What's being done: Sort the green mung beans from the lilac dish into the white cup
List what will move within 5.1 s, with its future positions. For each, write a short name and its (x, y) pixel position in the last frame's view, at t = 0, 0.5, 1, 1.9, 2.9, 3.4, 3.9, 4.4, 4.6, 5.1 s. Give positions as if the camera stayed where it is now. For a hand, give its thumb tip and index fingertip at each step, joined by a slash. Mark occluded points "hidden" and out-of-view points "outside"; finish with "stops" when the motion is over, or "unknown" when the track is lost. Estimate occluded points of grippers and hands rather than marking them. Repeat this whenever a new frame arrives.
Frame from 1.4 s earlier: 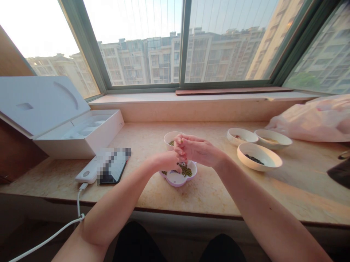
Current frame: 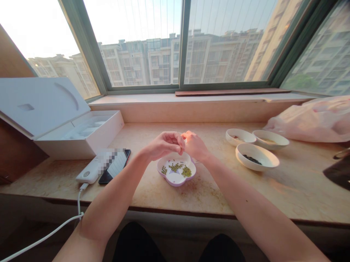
pinch of green mung beans: (182, 148) (177, 144) (176, 142) hidden hidden hidden hidden hidden hidden hidden
pinch of green mung beans: hidden hidden hidden (170, 163) (172, 150) (168, 161) (167, 160) (176, 142) (178, 141) (178, 139)
left hand: (183, 152)/(179, 147) (178, 147)/(173, 142) (177, 145)/(171, 140) (171, 141)/(174, 143) (173, 144)/(176, 144) (171, 139)/(174, 139) (170, 138)/(174, 138) (174, 141)/(175, 142) (176, 144)/(180, 147) (184, 176)/(188, 169)
right hand: (180, 142)/(179, 142) (171, 160)/(172, 161) (173, 170)/(170, 171) (172, 167)/(172, 168) (171, 155)/(177, 149) (172, 170)/(172, 166) (170, 165)/(164, 163) (177, 142)/(173, 133) (179, 141)/(176, 131) (179, 139)/(176, 129)

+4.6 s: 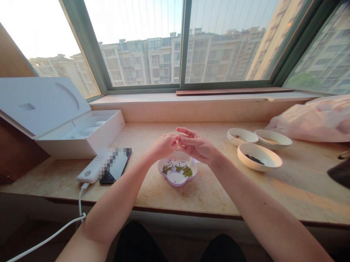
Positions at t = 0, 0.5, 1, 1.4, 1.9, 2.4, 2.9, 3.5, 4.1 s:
pinch of green mung beans: hidden hidden (185, 168) (186, 158) (183, 145) (178, 143) (180, 140) hidden hidden
left hand: (177, 144)/(181, 147) (185, 176)/(189, 169) (186, 171)/(183, 172) (186, 160)/(182, 164) (189, 141)/(178, 153) (179, 135)/(177, 145) (182, 136)/(180, 145) (174, 139)/(177, 142) (174, 139)/(175, 142)
right hand: (180, 140)/(177, 131) (180, 138)/(177, 129) (175, 139)/(175, 139) (179, 140)/(175, 139) (181, 143)/(178, 143) (167, 171)/(167, 166) (167, 171)/(167, 170) (167, 169)/(168, 170) (173, 165)/(172, 169)

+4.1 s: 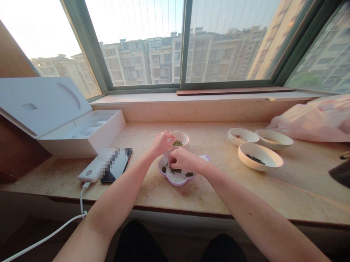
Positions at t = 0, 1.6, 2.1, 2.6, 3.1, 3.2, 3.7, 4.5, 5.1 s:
pinch of green mung beans: (171, 163) (182, 141) (178, 134) hidden hidden hidden hidden hidden hidden
pinch of green mung beans: hidden hidden hidden (186, 167) (188, 157) (187, 154) (180, 146) (178, 136) hidden
left hand: (175, 139)/(176, 142) (184, 161)/(183, 161) (186, 175)/(186, 168) (188, 170)/(184, 172) (191, 163)/(187, 163) (192, 160)/(186, 160) (183, 147)/(178, 149) (180, 133)/(176, 139) (173, 140)/(175, 143)
right hand: (174, 165)/(173, 168) (183, 144)/(188, 142) (175, 135)/(181, 135) (176, 140)/(173, 139) (179, 139)/(177, 138) (180, 140)/(177, 139) (172, 160)/(171, 159) (172, 170)/(170, 170) (174, 167)/(173, 171)

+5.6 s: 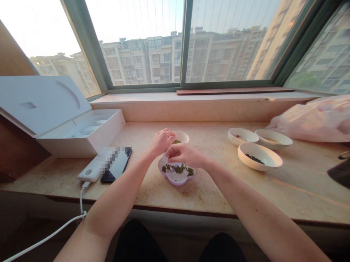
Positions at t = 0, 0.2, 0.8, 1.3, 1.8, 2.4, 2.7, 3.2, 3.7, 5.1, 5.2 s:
pinch of green mung beans: (169, 158) (171, 150) (184, 136) (185, 136) (185, 136) (178, 136) hidden hidden hidden hidden hidden
pinch of green mung beans: hidden hidden hidden hidden hidden (187, 164) (191, 158) (186, 147) (182, 145) hidden hidden
left hand: (174, 137)/(175, 139) (178, 147)/(176, 146) (185, 165)/(187, 163) (180, 173)/(189, 169) (180, 164)/(181, 171) (183, 164)/(188, 168) (192, 163)/(193, 162) (188, 148)/(184, 146) (184, 146)/(181, 144) (172, 139)/(176, 140) (172, 139)/(176, 139)
right hand: (169, 163)/(168, 160) (170, 154)/(171, 150) (185, 138)/(186, 131) (184, 138)/(185, 134) (184, 138)/(186, 133) (176, 136)/(179, 134) (181, 139)/(177, 137) (182, 142)/(179, 140) (169, 165)/(168, 162) (172, 163)/(168, 164) (172, 163)/(168, 163)

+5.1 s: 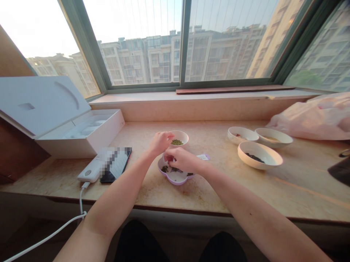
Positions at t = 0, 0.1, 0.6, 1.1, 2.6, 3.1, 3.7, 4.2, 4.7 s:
pinch of green mung beans: (168, 162) (168, 160) (172, 146) (184, 139) (176, 135) hidden hidden hidden hidden
pinch of green mung beans: hidden hidden hidden hidden (183, 165) (185, 161) (187, 151) (180, 147) (178, 145)
right hand: (172, 163)/(168, 164) (172, 163)/(167, 163) (173, 150)/(175, 144) (185, 141)/(188, 134) (174, 137)/(175, 136) (180, 139)/(175, 139) (181, 140)/(177, 138) (173, 150)/(172, 153) (170, 175)/(165, 166)

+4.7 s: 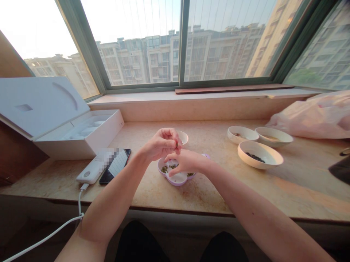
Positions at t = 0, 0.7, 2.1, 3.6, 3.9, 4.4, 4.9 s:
pinch of green mung beans: (177, 145) (176, 135) hidden hidden hidden hidden hidden
pinch of green mung beans: hidden (169, 165) (167, 153) (177, 138) (176, 135) hidden hidden
left hand: (177, 144)/(172, 143) (177, 138)/(178, 138) (172, 136)/(175, 137) (175, 169)/(178, 171) (178, 164)/(179, 169) (182, 162)/(183, 168) (183, 162)/(184, 166)
right hand: (169, 175)/(165, 166) (172, 166)/(168, 169) (167, 157)/(166, 154) (179, 139)/(181, 132) (176, 136)/(179, 131) (182, 138)/(175, 132) (180, 137)/(175, 134)

